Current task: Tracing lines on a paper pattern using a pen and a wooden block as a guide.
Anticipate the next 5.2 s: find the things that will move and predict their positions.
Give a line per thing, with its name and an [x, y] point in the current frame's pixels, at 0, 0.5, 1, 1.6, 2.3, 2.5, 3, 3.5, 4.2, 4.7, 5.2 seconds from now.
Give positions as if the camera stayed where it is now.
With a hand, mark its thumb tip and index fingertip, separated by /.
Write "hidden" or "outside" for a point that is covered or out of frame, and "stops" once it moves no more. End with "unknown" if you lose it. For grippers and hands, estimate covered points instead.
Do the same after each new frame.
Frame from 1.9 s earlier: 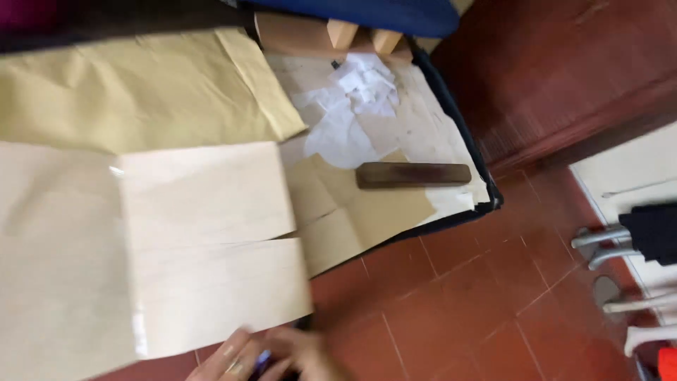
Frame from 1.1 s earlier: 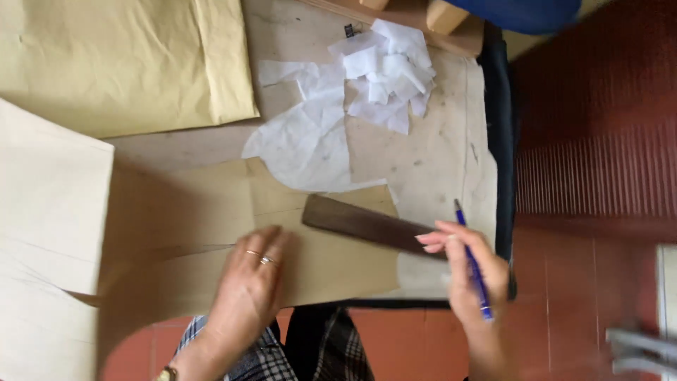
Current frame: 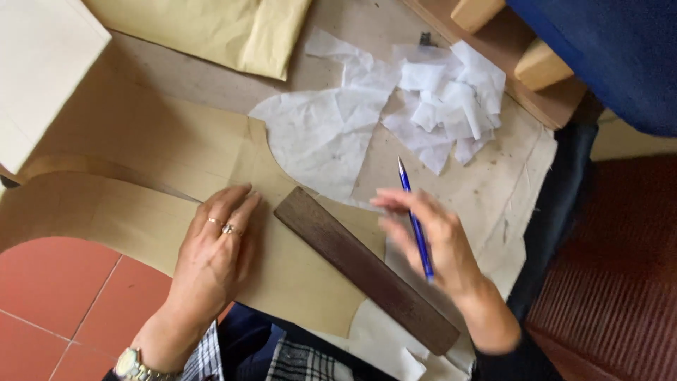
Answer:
blue pen: [415, 219] [362, 268] [357, 269] [362, 264] [343, 250] [343, 250] [344, 251] [334, 247] [325, 242] stops
dark wooden block: [366, 270] [358, 267] [356, 267] [369, 259] [368, 259] [369, 259] [369, 259] [366, 258] stops
left hand: [248, 225]/[255, 193] [264, 223]/[273, 191] [265, 225]/[276, 194] [267, 228]/[277, 194] [268, 228]/[277, 196] [265, 224]/[278, 195] [261, 214]/[282, 192] [272, 214]/[294, 194] [245, 172]/[251, 141] [235, 135]/[232, 105] [246, 125]/[243, 124]
right hand: [380, 227]/[379, 198] [332, 282]/[342, 231] [340, 277]/[336, 236] [335, 282]/[332, 240] [303, 269]/[318, 221] [302, 267]/[318, 220] [303, 268]/[317, 220] [293, 268]/[310, 218] [282, 266]/[299, 212] stops

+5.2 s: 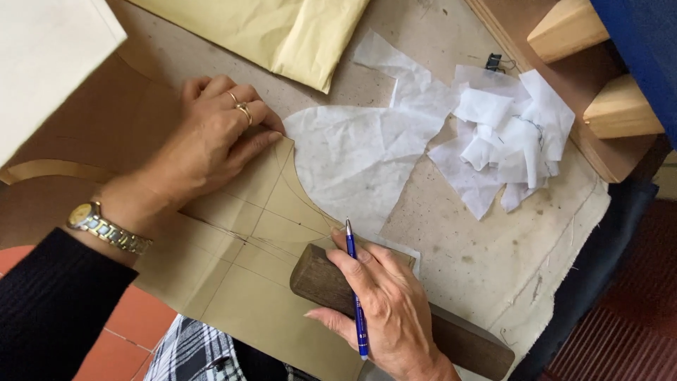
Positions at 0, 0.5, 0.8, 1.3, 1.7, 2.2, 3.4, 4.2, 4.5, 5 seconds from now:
blue pen: [355, 289] [356, 288] [357, 289] [357, 289] [370, 297] [370, 296] [372, 293] [369, 288] [368, 287] [366, 283]
left hand: [281, 134]/[276, 131] [286, 134]/[284, 132] [288, 135]/[287, 134] [287, 178]/[304, 168] [319, 231]/[323, 221] [336, 219]/[322, 216] [338, 213]/[325, 209] [303, 178]/[312, 153] unknown
right hand: [302, 311]/[330, 250] [305, 311]/[330, 249] [305, 311]/[330, 249] [305, 310]/[330, 248] [314, 307]/[344, 261] [321, 298]/[347, 262] [323, 296]/[345, 259] unknown

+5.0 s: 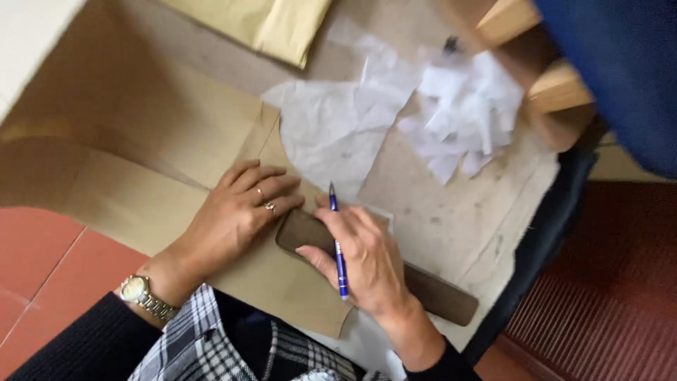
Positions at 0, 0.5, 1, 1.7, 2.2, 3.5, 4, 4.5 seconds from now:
dark wooden block: [376, 268] [371, 254] stops
left hand: [288, 217]/[303, 196] [288, 209]/[306, 193] [290, 204]/[310, 191] [227, 186]/[238, 171] [224, 186]/[249, 169] [315, 183]/[297, 180] [311, 178]/[299, 180] [312, 178]/[300, 178]
right hand: [299, 250]/[317, 214] [307, 239]/[326, 213] [302, 237]/[315, 209] [295, 242]/[309, 210] [296, 243]/[307, 209] [298, 237]/[312, 211] [303, 239]/[319, 213] [303, 239]/[319, 213]

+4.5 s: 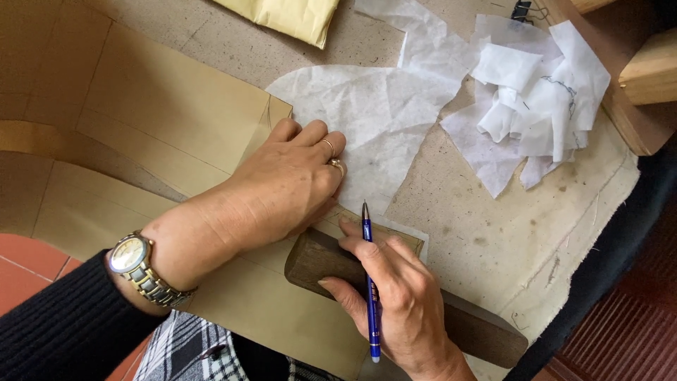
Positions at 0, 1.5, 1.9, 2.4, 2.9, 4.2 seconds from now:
left hand: [333, 188]/[318, 187] [334, 190]/[318, 188] [345, 197]/[326, 187] [281, 234]/[296, 211] [284, 233]/[300, 215] [287, 266]/[310, 227]
right hand: [322, 278]/[341, 242] [318, 279]/[338, 239] [318, 276]/[338, 238] [315, 278]/[336, 238] [316, 277]/[336, 241] [330, 266]/[338, 232]

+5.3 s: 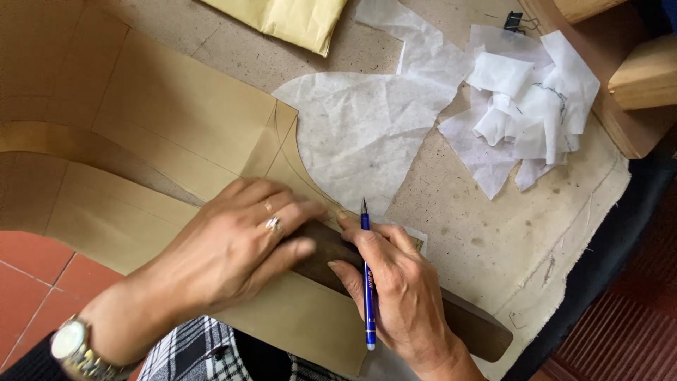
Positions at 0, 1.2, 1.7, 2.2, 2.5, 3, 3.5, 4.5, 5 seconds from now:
dark wooden block: [389, 286] [390, 286] [391, 287] [388, 292] [380, 296] [377, 295] [379, 295] [388, 293] [389, 295]
left hand: [313, 248]/[322, 212] [334, 208]/[305, 200] [332, 208]/[303, 199] [232, 169]/[225, 170] [209, 223]/[214, 204] [219, 221]/[220, 208] [227, 213]/[218, 204] [152, 214]/[166, 192] [109, 195]/[151, 178]
right hand: [330, 264]/[339, 216] [330, 262]/[348, 236] [329, 264]/[347, 227] [320, 269]/[341, 233] [321, 270]/[337, 233] [320, 270]/[338, 232] [316, 274]/[337, 236] [319, 272]/[338, 228] [317, 271]/[339, 234]

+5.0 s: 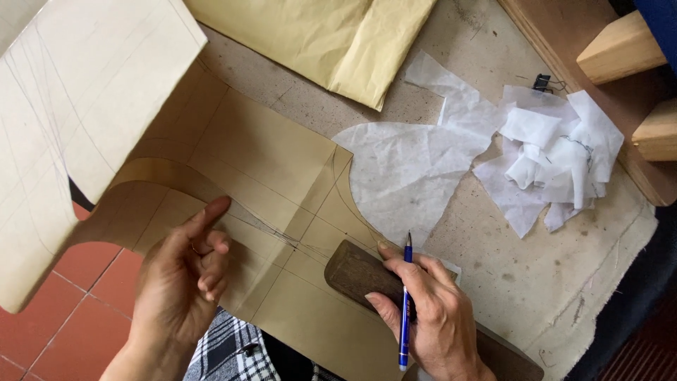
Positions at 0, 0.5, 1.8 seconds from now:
left hand: [202, 216]/[228, 203] [235, 219]/[250, 222] [285, 230]/[274, 245]

